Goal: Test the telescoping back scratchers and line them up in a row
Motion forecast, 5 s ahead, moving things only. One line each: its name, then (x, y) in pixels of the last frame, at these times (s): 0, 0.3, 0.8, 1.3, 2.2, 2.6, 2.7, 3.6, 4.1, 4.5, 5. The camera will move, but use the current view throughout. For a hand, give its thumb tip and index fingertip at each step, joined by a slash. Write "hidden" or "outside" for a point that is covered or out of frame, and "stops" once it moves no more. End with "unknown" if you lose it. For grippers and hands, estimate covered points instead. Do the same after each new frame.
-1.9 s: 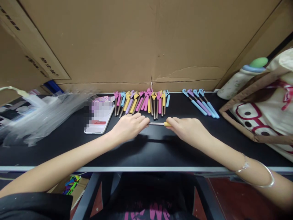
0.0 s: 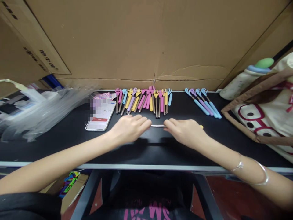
yellow telescoping back scratcher: (161, 126) (162, 121) (156, 108) (158, 110) (161, 128) (160, 113) (159, 111) (157, 108) (149, 107) (147, 101) (155, 105)
left hand: (146, 122)/(142, 125) (141, 115)/(136, 117) (90, 104)/(81, 107) (97, 108)/(92, 110) (148, 124)/(144, 127) (132, 113)/(126, 115) (118, 109)/(113, 112) (92, 105)/(91, 106) (58, 93)/(56, 94) (71, 89)/(64, 90) (86, 98)/(86, 94)
right hand: (167, 125)/(171, 127) (174, 119)/(180, 121) (218, 111)/(225, 112) (214, 112)/(219, 112) (165, 127)/(169, 128) (185, 116)/(191, 118) (199, 113)/(206, 116) (218, 114)/(219, 115) (240, 119)/(235, 112) (231, 101)/(236, 104) (229, 102)/(225, 102)

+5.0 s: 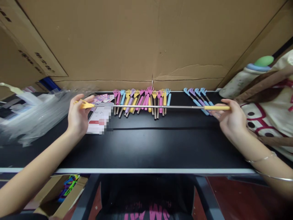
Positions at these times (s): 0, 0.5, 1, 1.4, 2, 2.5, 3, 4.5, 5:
yellow telescoping back scratcher: (153, 106) (160, 112) (156, 111) (159, 115) (160, 119) (161, 116) (156, 111) (157, 112) (156, 114)
left hand: (83, 100)/(82, 97) (115, 114)/(110, 96) (119, 114)/(118, 106) (127, 117)/(127, 113) (141, 119)/(139, 115) (149, 116)/(146, 116) (108, 108)/(105, 110) (119, 113)/(115, 114) (110, 113)/(108, 115)
right hand: (229, 101)/(224, 101) (214, 104)/(212, 99) (194, 113)/(194, 114) (192, 118)/(194, 118) (174, 123)/(175, 121) (158, 117)/(162, 116) (200, 113)/(203, 113) (193, 114)/(198, 116) (200, 115)/(203, 117)

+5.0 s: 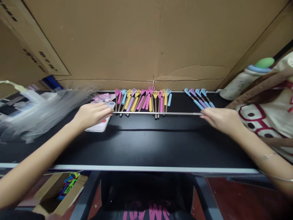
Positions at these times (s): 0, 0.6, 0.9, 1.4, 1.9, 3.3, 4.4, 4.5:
yellow telescoping back scratcher: (157, 113) (162, 120) (159, 107) (159, 110) (157, 110) (160, 121) (158, 125) (158, 124)
left hand: (112, 112)/(109, 113) (147, 116)/(143, 117) (106, 105)/(102, 107) (94, 108)/(89, 110) (127, 109)/(123, 109) (142, 123)/(143, 119) (138, 127)/(138, 121) (138, 127)/(138, 121)
right hand: (200, 114)/(203, 117) (169, 118)/(174, 119) (207, 111)/(215, 112) (220, 113)/(224, 112) (184, 112)/(189, 114) (175, 123)/(174, 121) (175, 127)/(175, 125) (175, 128)/(175, 125)

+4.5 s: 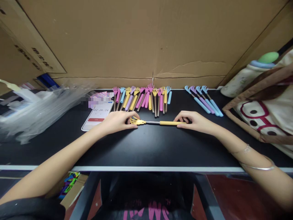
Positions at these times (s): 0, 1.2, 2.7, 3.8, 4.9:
yellow telescoping back scratcher: (158, 123) (158, 124) (162, 125) (190, 101) (192, 102)
right hand: (176, 126)/(176, 123) (177, 126)/(177, 124) (164, 126)/(163, 126) (186, 101)/(190, 100) (190, 100)/(192, 98)

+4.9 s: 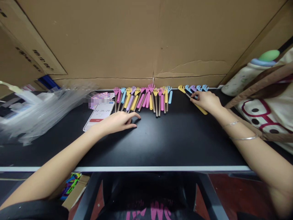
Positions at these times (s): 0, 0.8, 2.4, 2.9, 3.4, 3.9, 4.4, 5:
right hand: (191, 100)/(192, 98) (191, 100)/(193, 98) (173, 125)/(167, 124) (172, 126)/(167, 123) (172, 126)/(167, 122) (172, 126)/(167, 122) (173, 127)/(167, 122) (179, 111)/(173, 109)

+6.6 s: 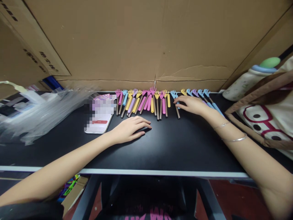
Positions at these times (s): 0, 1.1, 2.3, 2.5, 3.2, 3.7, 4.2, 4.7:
blue claw with metal shaft: (176, 105) (180, 108) (150, 124) (149, 127) (147, 126) (145, 126) (147, 122) (143, 117)
blue handle sleeve: (178, 103) (185, 110) (157, 118) (156, 123) (174, 113) (181, 117) (179, 117) (177, 120)
left hand: (145, 132)/(150, 129) (145, 132)/(150, 128) (144, 133)/(146, 134) (144, 129)/(147, 127) (138, 124)/(141, 124) (146, 128)/(145, 123) (146, 123)/(145, 121) (144, 117)/(144, 116)
right hand: (176, 104)/(173, 104) (177, 107)/(183, 108) (158, 125)/(158, 124) (154, 127)/(155, 127) (173, 115)/(176, 114) (178, 120)/(175, 118) (177, 120)/(175, 118) (174, 122)/(173, 120)

